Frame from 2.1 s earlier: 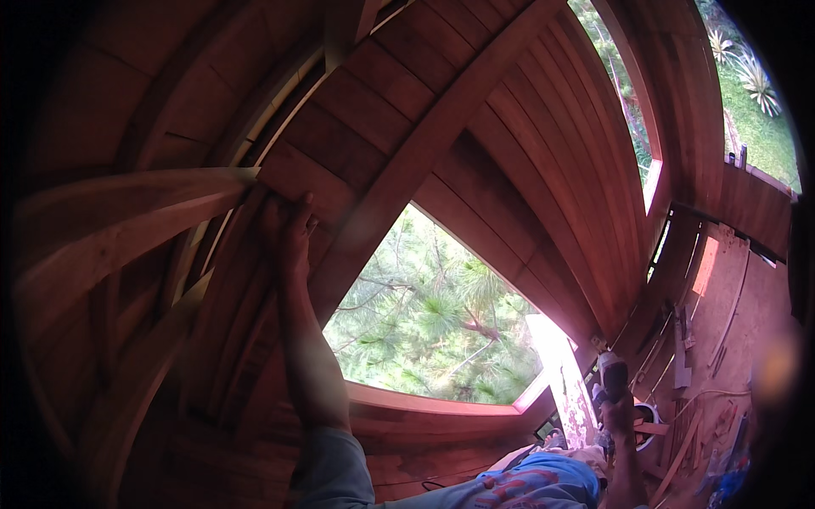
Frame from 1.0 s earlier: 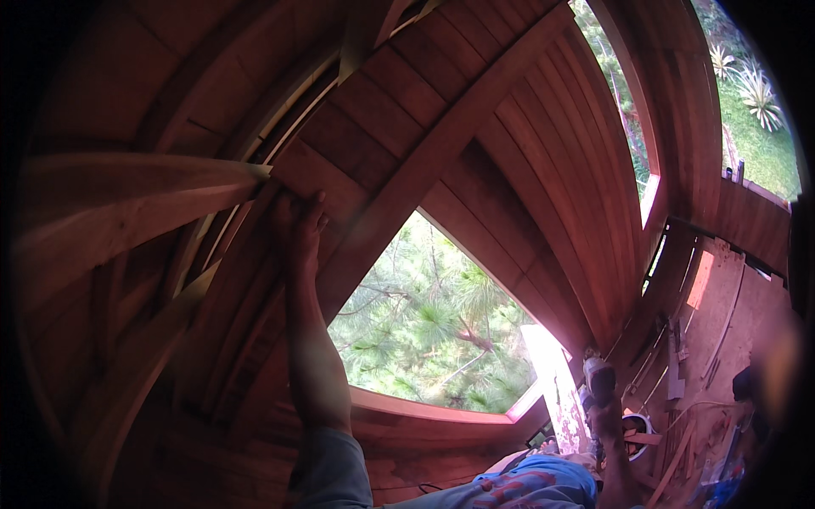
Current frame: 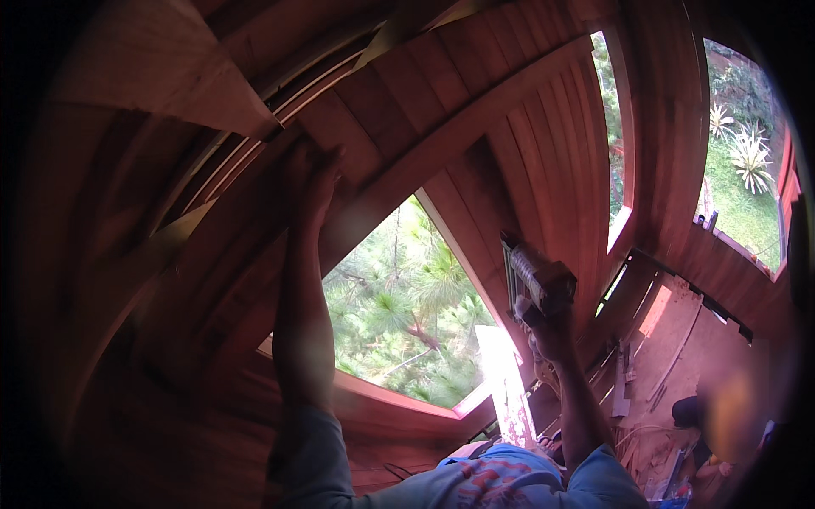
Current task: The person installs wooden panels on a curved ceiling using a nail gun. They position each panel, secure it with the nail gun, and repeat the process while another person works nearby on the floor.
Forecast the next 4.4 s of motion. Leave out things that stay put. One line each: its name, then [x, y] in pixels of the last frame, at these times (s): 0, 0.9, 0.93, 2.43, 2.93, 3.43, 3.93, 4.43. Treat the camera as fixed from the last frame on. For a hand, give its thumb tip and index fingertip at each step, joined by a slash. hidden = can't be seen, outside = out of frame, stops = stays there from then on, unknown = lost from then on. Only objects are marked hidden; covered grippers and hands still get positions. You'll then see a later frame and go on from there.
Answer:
pneumatic nail gun: [537, 280] [433, 179] [433, 181] [425, 169] [425, 167] [424, 170] [454, 230] [457, 237]
short wooden panel: [339, 136] [351, 135] [352, 137] [347, 121] [346, 123] [341, 126] [340, 136] [335, 137]
left hand: [345, 152]/[329, 141] [351, 151]/[338, 147] [352, 152]/[338, 148] [347, 145]/[337, 141] [346, 138]/[342, 136] [346, 136]/[339, 140] [334, 140]/[328, 147] [320, 139]/[320, 149]
right hand: [520, 302]/[532, 287] [419, 214]/[422, 205] [418, 213]/[422, 206] [410, 205]/[413, 192] [407, 202]/[411, 188] [408, 202]/[410, 191] [442, 257]/[450, 216] [447, 268]/[448, 258]

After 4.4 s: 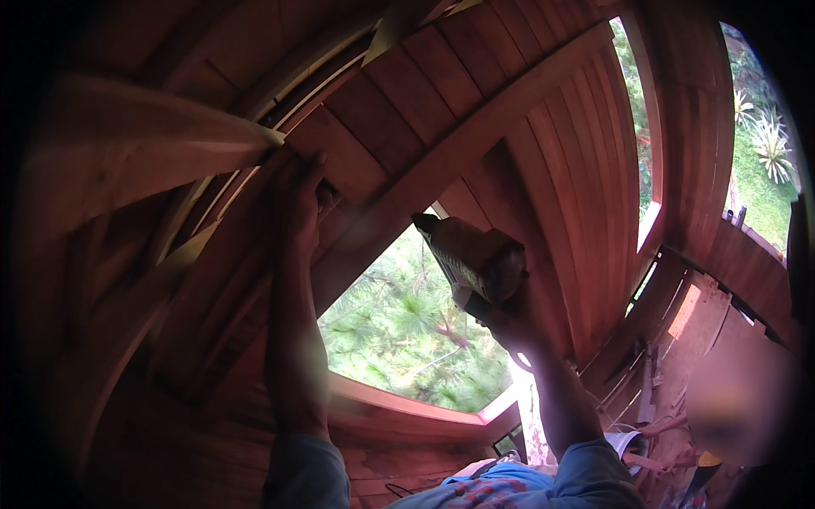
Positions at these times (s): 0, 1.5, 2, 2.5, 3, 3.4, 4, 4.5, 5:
pneumatic nail gun: [474, 258] [482, 268] [462, 238] [416, 207] [419, 202] [427, 194] [386, 116] [383, 104] [379, 107]
short wooden panel: [337, 153] [339, 153] [332, 156] [320, 155] [324, 152] [323, 150] [327, 160] [334, 155] [335, 153]
left hand: [321, 157]/[322, 167] [324, 154]/[323, 162] [328, 154]/[326, 163] [334, 149]/[338, 159] [341, 145]/[341, 162] [337, 142]/[341, 157] [340, 148]/[340, 147] [344, 149]/[348, 147] [342, 145]/[347, 143]
right hand: [461, 294]/[465, 279] [470, 303]/[474, 285] [447, 276]/[452, 251] [403, 249]/[416, 230] [404, 243]/[416, 219] [413, 232]/[421, 225] [383, 166]/[410, 170] [385, 152]/[412, 163] [378, 164]/[401, 165]

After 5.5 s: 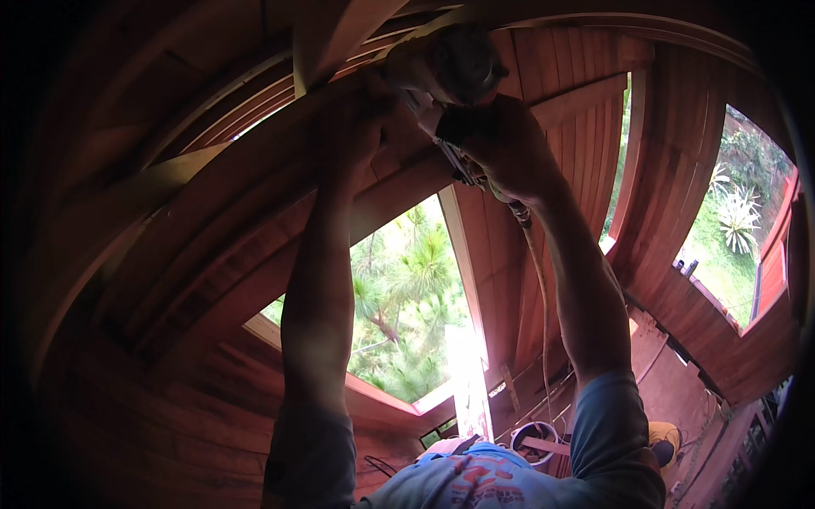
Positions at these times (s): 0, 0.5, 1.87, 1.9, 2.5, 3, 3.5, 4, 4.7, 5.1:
pneumatic nail gun: [443, 79] [531, 165] [536, 426] [534, 425] [517, 426] [511, 439] [514, 484] outside outside outside
left hand: [390, 108]/[391, 100] [391, 101]/[384, 111] [431, 213]/[423, 187] [429, 210]/[422, 184] [424, 178]/[427, 155] [489, 275]/[494, 261] [531, 401]/[533, 396] [505, 508]/[507, 506] outside outside
right hand: [432, 124]/[451, 137] [506, 196]/[508, 199] [523, 444]/[527, 436] [522, 444]/[525, 436] [503, 444]/[507, 438] [493, 451]/[508, 445] [499, 485]/[514, 488] outside outside outside

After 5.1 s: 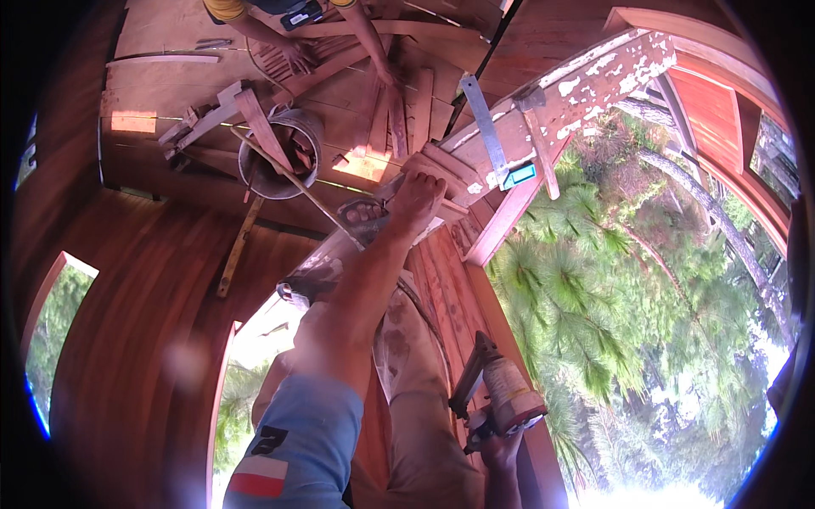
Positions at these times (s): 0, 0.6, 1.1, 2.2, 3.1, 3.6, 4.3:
pneumatic nail gun: [504, 392] [516, 372] outside hidden hidden hidden hidden
short wooden panel: [433, 193] [277, 308] outside outside outside outside outside
left hand: [438, 193]/[436, 187] [255, 281]/[260, 270] outside outside outside outside outside
right hand: [477, 416]/[485, 412] [488, 403]/[514, 368] outside unknown

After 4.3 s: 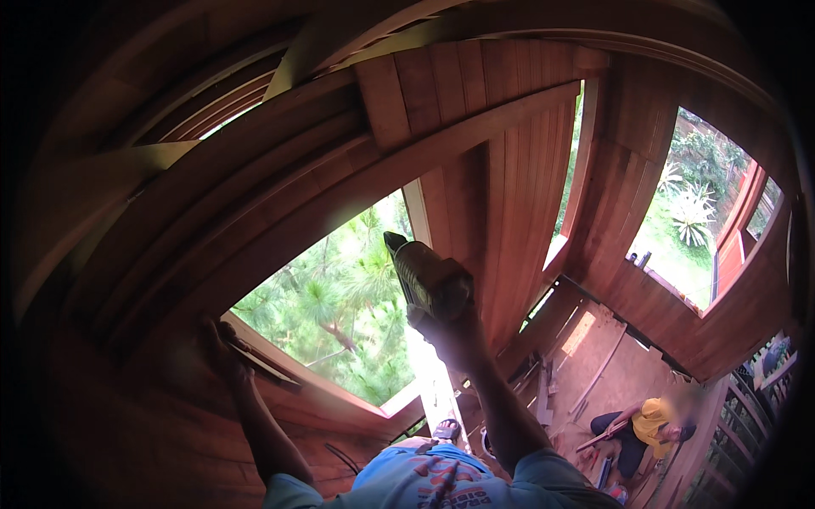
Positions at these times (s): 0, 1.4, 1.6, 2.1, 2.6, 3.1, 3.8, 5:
pneumatic nail gun: [429, 280] [488, 353] [488, 353] [494, 363] [488, 367] [487, 368] [489, 369] [485, 377]
short wooden panel: [261, 363] [364, 307] [339, 194] [335, 119] [359, 107] [343, 118] [290, 179] [328, 121]
left hand: [204, 320]/[215, 319] [362, 348]/[356, 332] [336, 187]/[326, 178] [329, 136]/[324, 133] [337, 130]/[330, 124] [334, 129]/[326, 117] [259, 155]/[307, 149] [318, 119]/[316, 111]
right hand: [411, 315]/[428, 289] [472, 371]/[475, 387] [472, 373]/[475, 385] [477, 380]/[482, 392] [472, 391]/[473, 392] [477, 396]/[471, 390] [474, 386]/[477, 392] [476, 401]/[473, 400]

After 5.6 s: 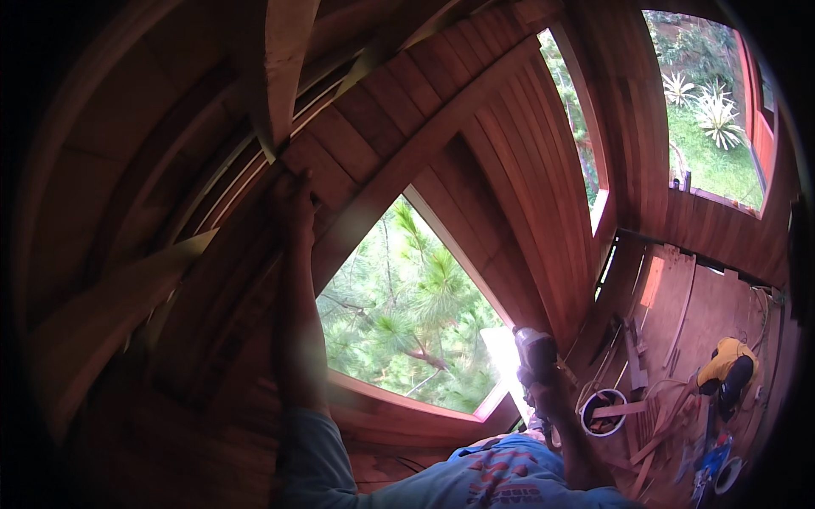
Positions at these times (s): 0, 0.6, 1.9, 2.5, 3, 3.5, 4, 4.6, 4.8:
pneumatic nail gun: [535, 356] [528, 361] [562, 388] [565, 392] [573, 378] [590, 380] [587, 380] [571, 373] [566, 370]
short wooden panel: [317, 171] [312, 169] [263, 193] [259, 194] [274, 188] [293, 183] [301, 179] stops
left hand: [310, 171]/[306, 167] [297, 171]/[292, 167] [254, 198]/[250, 193] [251, 196]/[241, 191] [262, 197]/[253, 190] [282, 190]/[272, 183] [290, 182]/[276, 178] [294, 178]/[286, 173] [298, 176]/[287, 172]
right hand: [528, 380]/[528, 382] [519, 384]/[519, 381] [552, 401]/[554, 401] [559, 406]/[557, 406] [566, 387]/[565, 390] [582, 391]/[582, 391] [578, 392]/[578, 390] [564, 389]/[565, 388] [560, 393]/[562, 384]

